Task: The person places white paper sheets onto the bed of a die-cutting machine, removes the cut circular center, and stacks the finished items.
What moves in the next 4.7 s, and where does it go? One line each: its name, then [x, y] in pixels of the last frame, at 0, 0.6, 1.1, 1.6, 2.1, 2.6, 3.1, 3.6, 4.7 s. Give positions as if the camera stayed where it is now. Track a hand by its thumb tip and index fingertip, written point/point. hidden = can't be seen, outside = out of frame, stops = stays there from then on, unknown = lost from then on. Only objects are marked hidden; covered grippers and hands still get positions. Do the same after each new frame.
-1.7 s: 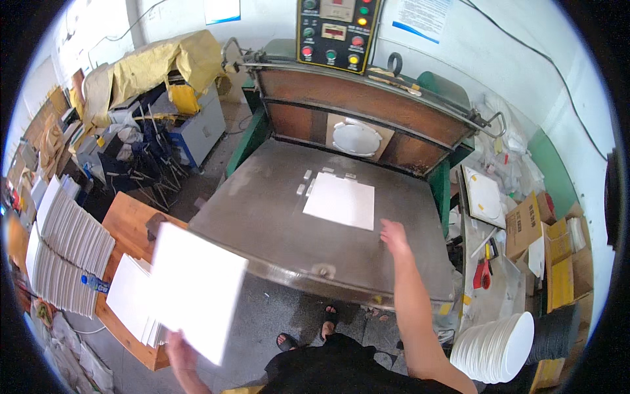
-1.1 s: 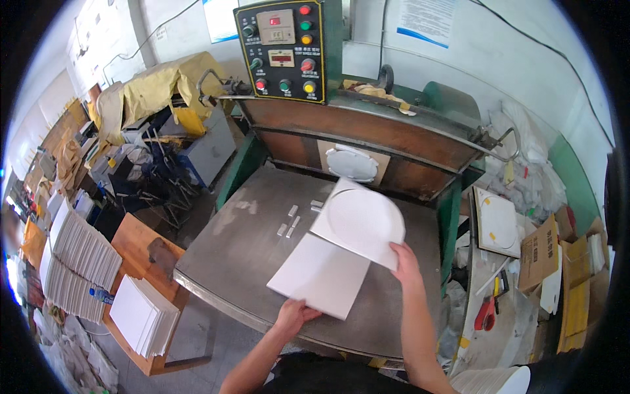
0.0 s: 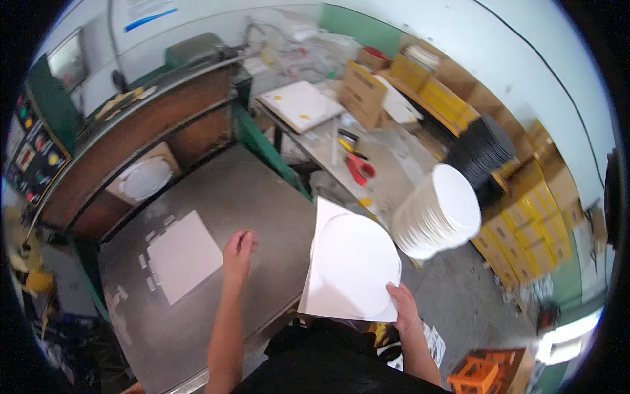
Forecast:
white paper sheet with round center: [354, 264] [390, 292] [426, 252] [449, 199] stops
white paper sheet with round center: [184, 256] [184, 256] [184, 256] [184, 256] [184, 256] [184, 256] [184, 256] [184, 256] [278, 211]
white paper sheet with round center: outside outside outside outside outside outside outside outside [183, 258]
white paper offcut with round hole: hidden [341, 302] [427, 329] [464, 366] hidden hidden hidden hidden hidden
left hand: [252, 241]/[248, 232] [342, 294]/[337, 277] [391, 251]/[393, 241] [428, 191]/[420, 189] [420, 205]/[413, 201] outside outside outside [196, 280]/[197, 277]
right hand: [388, 286]/[384, 278] [414, 317]/[408, 308] [440, 331]/[434, 332] [453, 361]/[455, 360] [377, 315]/[376, 317] [371, 285]/[369, 285] [324, 304]/[326, 305] [254, 304]/[250, 307] [319, 211]/[311, 204]

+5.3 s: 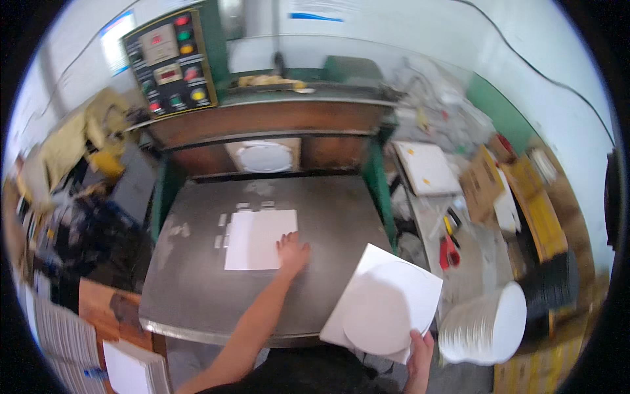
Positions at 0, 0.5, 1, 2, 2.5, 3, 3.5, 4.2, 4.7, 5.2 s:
white paper sheet with round center: [384, 306] [390, 347] [501, 297] [509, 312] stops
white paper sheet with round center: [261, 239] [267, 242] [267, 242] [267, 242] [267, 242] [267, 242] [267, 242] [265, 227] [390, 270] [380, 298]
white paper sheet with round center: [126, 370] [126, 370] [126, 370] [126, 370] [136, 379] outside [154, 328] [269, 302] [268, 240] [258, 240]
white paper offcut with round hole: hidden [411, 372] outside hidden hidden hidden hidden hidden hidden hidden
left hand: [305, 245]/[295, 234] [361, 341]/[369, 331] [475, 295]/[477, 287] [315, 342]/[312, 333] outside outside [156, 369]/[152, 356] [257, 334]/[262, 326] [266, 270]/[261, 270] [301, 244]/[293, 233]
right hand: [413, 334]/[414, 323] [401, 379]/[399, 374] outside [410, 366]/[407, 367] [353, 346]/[352, 350] [336, 354]/[338, 356] [308, 265]/[306, 251] [294, 229]/[292, 227] [419, 294]/[418, 285] [412, 324]/[412, 314]

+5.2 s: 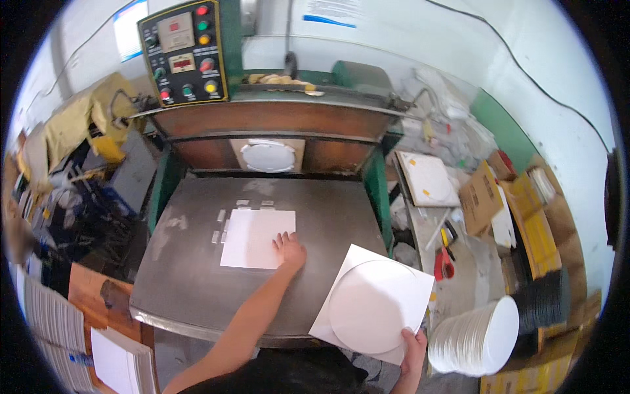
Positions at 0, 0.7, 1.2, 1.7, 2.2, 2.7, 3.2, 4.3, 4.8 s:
white paper sheet with round center: [375, 305] [380, 348] [503, 336] [506, 343] [503, 327] stops
white paper sheet with round center: [258, 238] [291, 248] [291, 248] [291, 248] hidden hidden hidden [267, 235] [313, 207]
white paper sheet with round center: [114, 362] [114, 362] [114, 362] [114, 362] [114, 362] [120, 358] outside [245, 342] [259, 256]
white paper offcut with round hole: hidden [376, 391] outside hidden hidden hidden hidden hidden hidden
left hand: [300, 246]/[294, 234] [347, 329]/[351, 333] [478, 327]/[480, 324] [489, 337]/[484, 331] [223, 359]/[221, 353] [135, 391]/[135, 393] outside [224, 369]/[227, 358] [263, 285]/[268, 280]
right hand: [406, 333]/[406, 323] [389, 376]/[388, 369] outside outside [387, 352]/[385, 353] [319, 360]/[320, 359] [326, 356]/[326, 358] [297, 234]/[297, 236] [348, 230]/[343, 223]

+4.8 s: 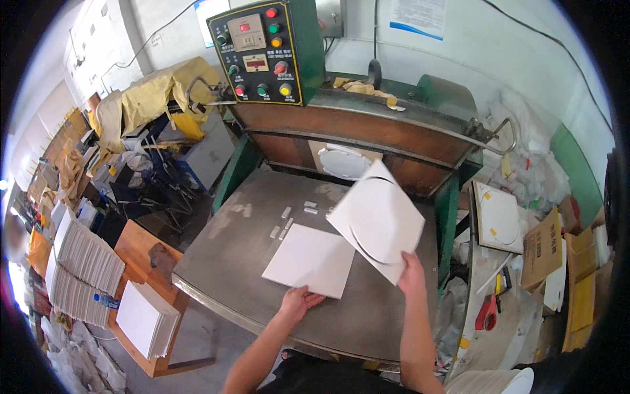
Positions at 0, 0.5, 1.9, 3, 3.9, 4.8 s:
white paper sheet with round center: [379, 221] [414, 322] outside stops
white paper sheet with round center: [310, 259] [327, 243] [322, 239] stops
left hand: [307, 287]/[313, 283] [329, 275]/[324, 265] [496, 384]/[502, 377] [334, 348]/[334, 345] [154, 346]/[150, 344] [132, 345]/[128, 339]
right hand: [406, 255]/[403, 246] [428, 355]/[434, 344] outside outside [349, 372]/[348, 373] [357, 270]/[358, 268]

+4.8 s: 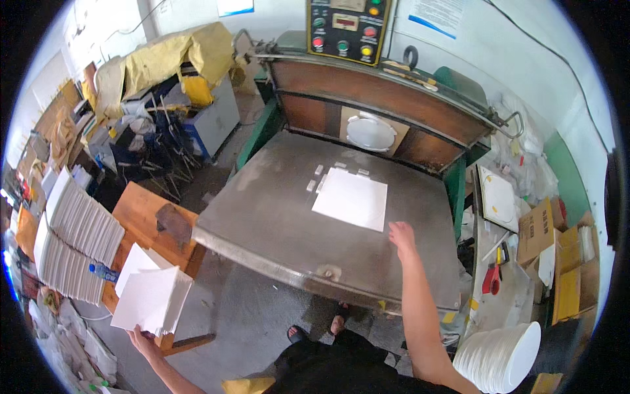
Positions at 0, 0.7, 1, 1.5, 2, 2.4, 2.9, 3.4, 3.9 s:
white paper sheet with round center: [351, 199] [413, 179] [451, 248] [449, 297] [449, 329] [523, 348] [528, 357] [529, 346] [529, 346]
white paper sheet with round center: [146, 299] [352, 219] [353, 203] [352, 200] [362, 197] stops
white paper sheet with round center: [137, 261] [137, 261] [137, 261] [137, 261] [137, 261] [137, 261] [137, 261] [137, 261] [142, 291]
white paper offcut with round hole: hidden hidden hidden hidden [449, 368] outside hidden hidden hidden
left hand: [139, 325]/[133, 318] [336, 244]/[339, 244] [340, 227]/[338, 226] [379, 216]/[373, 203] [433, 306]/[439, 305] [502, 328]/[506, 322] [517, 344]/[511, 339] [284, 312]/[284, 304] [150, 321]/[146, 323]
right hand: [390, 227]/[389, 226] [434, 212]/[429, 205] [467, 281]/[465, 273] [462, 335]/[464, 327] [432, 371]/[432, 365] outside outside [424, 373]/[420, 370] [370, 329]/[369, 332]

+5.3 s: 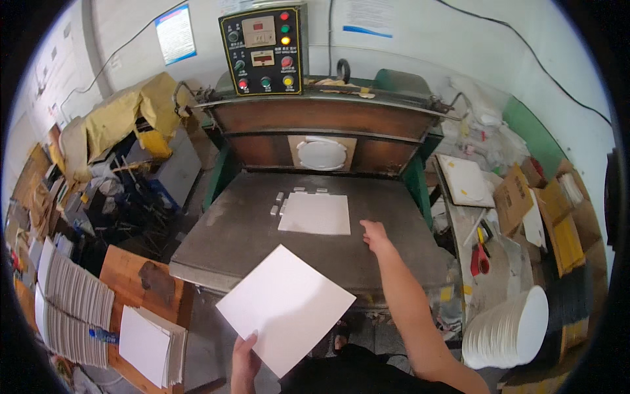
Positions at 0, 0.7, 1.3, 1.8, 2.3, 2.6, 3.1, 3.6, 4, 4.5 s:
white paper sheet with round center: [315, 214] [387, 200] [424, 295] [432, 336] [514, 316] [540, 316] [530, 324] stops
white paper sheet with round center: [285, 309] [311, 230] [314, 223] [345, 228] [345, 228] [345, 228] [345, 228] hidden hidden hidden
white paper sheet: [144, 345] [144, 345] [144, 345] [144, 345] [144, 345] [144, 345] [144, 345] [144, 345] [136, 351] [143, 371]
white paper offcut with round hole: hidden hidden hidden [453, 365] outside outside hidden hidden hidden hidden
left hand: [253, 335]/[254, 323] [314, 254]/[314, 253] [348, 235]/[338, 212] [404, 278]/[404, 285] [484, 308]/[488, 303] [526, 308]/[522, 310] [502, 303]/[499, 293] [200, 358]/[200, 357] [161, 382]/[164, 382] outside/[151, 386]
right hand: [359, 221]/[363, 224] [412, 229]/[407, 223] [444, 329]/[446, 322] [436, 371]/[435, 365] outside outside outside [415, 362]/[412, 366] [368, 326]/[368, 326] [365, 347]/[369, 347]

